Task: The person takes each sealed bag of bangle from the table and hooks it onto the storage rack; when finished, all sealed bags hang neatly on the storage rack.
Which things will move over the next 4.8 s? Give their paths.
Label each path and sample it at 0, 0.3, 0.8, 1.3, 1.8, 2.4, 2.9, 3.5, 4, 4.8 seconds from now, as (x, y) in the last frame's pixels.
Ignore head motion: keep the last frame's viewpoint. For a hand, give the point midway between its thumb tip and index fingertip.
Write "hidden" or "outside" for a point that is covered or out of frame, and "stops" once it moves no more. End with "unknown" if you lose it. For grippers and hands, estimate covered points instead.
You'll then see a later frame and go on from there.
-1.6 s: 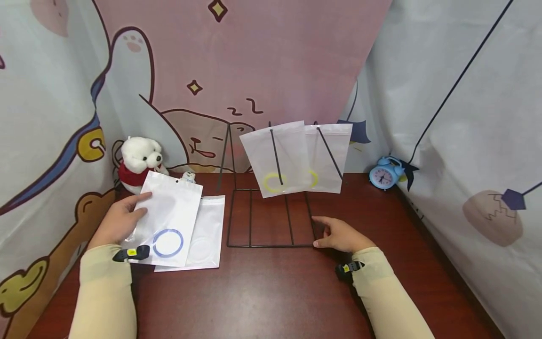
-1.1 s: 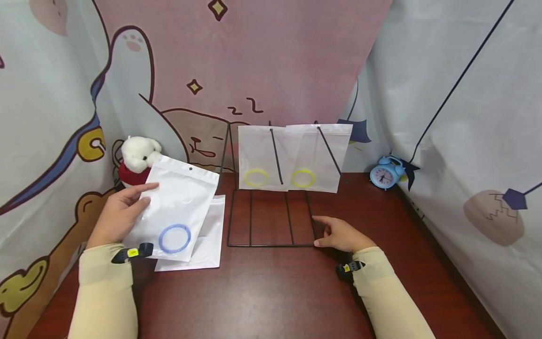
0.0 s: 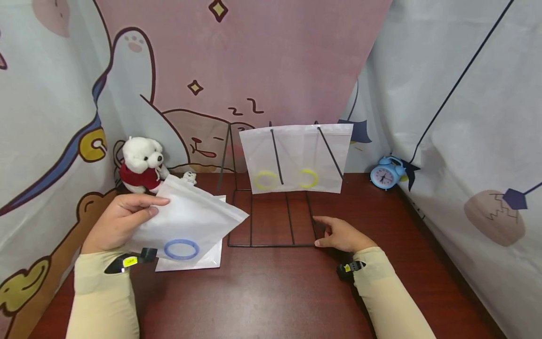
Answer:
white sealed bag with blue bangle: (188, 222) (192, 224) (196, 220) (198, 217) (199, 214) (203, 208) (205, 207) (207, 201) (211, 197) (217, 191)
left hand: (168, 207) (172, 207) (176, 204) (178, 203) (180, 202) (183, 199) (184, 197) (186, 194) (191, 190) (196, 188)

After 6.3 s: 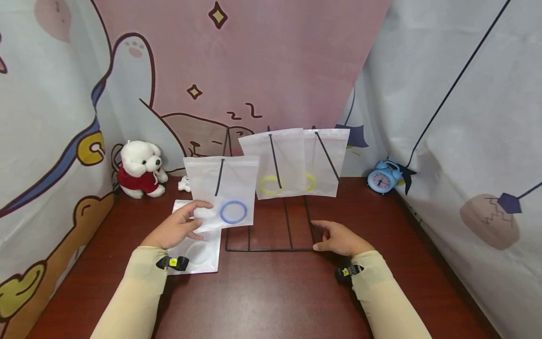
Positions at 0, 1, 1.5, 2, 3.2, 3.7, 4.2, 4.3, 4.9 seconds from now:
white sealed bag with blue bangle: (223, 193) (225, 192) (222, 175) (222, 173) (224, 168) stops
left hand: (213, 216) (208, 211) (207, 206) (209, 205) (188, 206) stops

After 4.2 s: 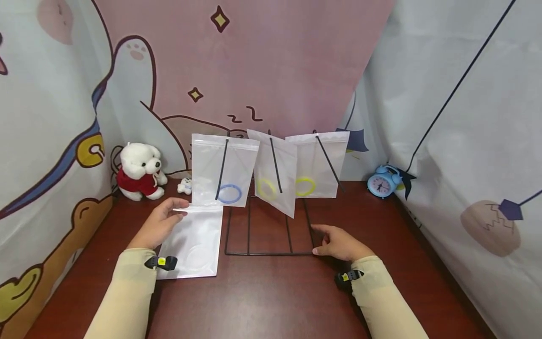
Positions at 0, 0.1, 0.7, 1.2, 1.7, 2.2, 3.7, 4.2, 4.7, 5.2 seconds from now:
left hand: (190, 210) (190, 210) (189, 211) (188, 212) (183, 217) (181, 224) (186, 231) (186, 232) (186, 234) (184, 228)

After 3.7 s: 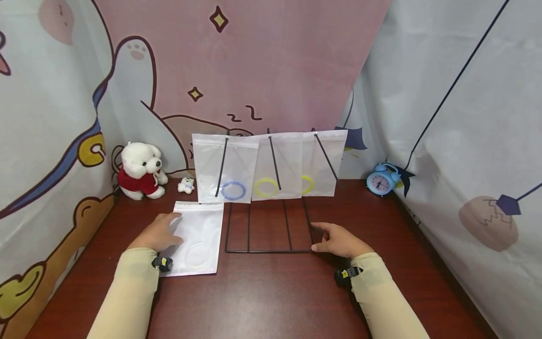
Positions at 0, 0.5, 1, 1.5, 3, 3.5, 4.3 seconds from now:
white sealed bag with white bangle: (192, 238) (193, 236) (193, 236) (191, 235) (179, 227) (171, 221) (157, 208)
left hand: (186, 230) (186, 230) (187, 233) (184, 226) (169, 213) (158, 206) (139, 199)

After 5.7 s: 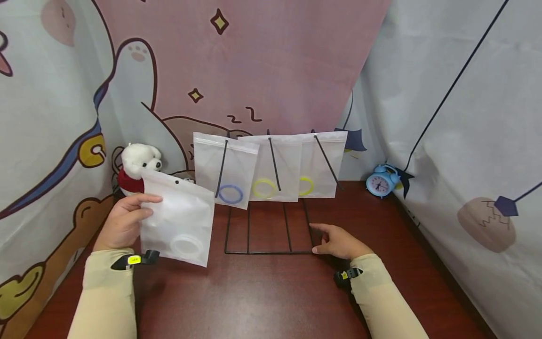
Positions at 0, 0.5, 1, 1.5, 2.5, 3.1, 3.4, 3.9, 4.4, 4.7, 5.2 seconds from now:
white sealed bag with white bangle: (176, 218) (188, 224) (203, 228) (205, 226) (209, 217) (213, 209) (215, 205) (220, 200) (224, 196) stops
left hand: (164, 206) (177, 210) (191, 213) (193, 212) (195, 207) (196, 205) (198, 203) (205, 203) (213, 214) (216, 220) (218, 216)

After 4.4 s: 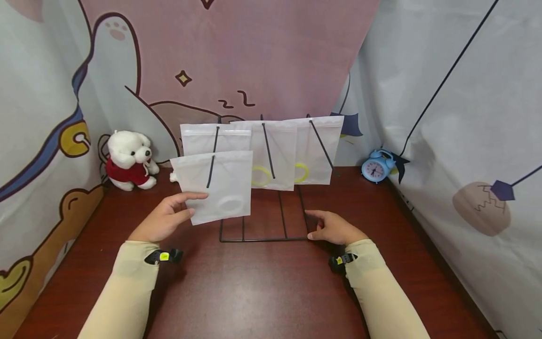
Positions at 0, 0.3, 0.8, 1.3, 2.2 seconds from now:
white sealed bag with white bangle: (217, 186) (219, 188) (219, 190) (216, 187) (215, 168)

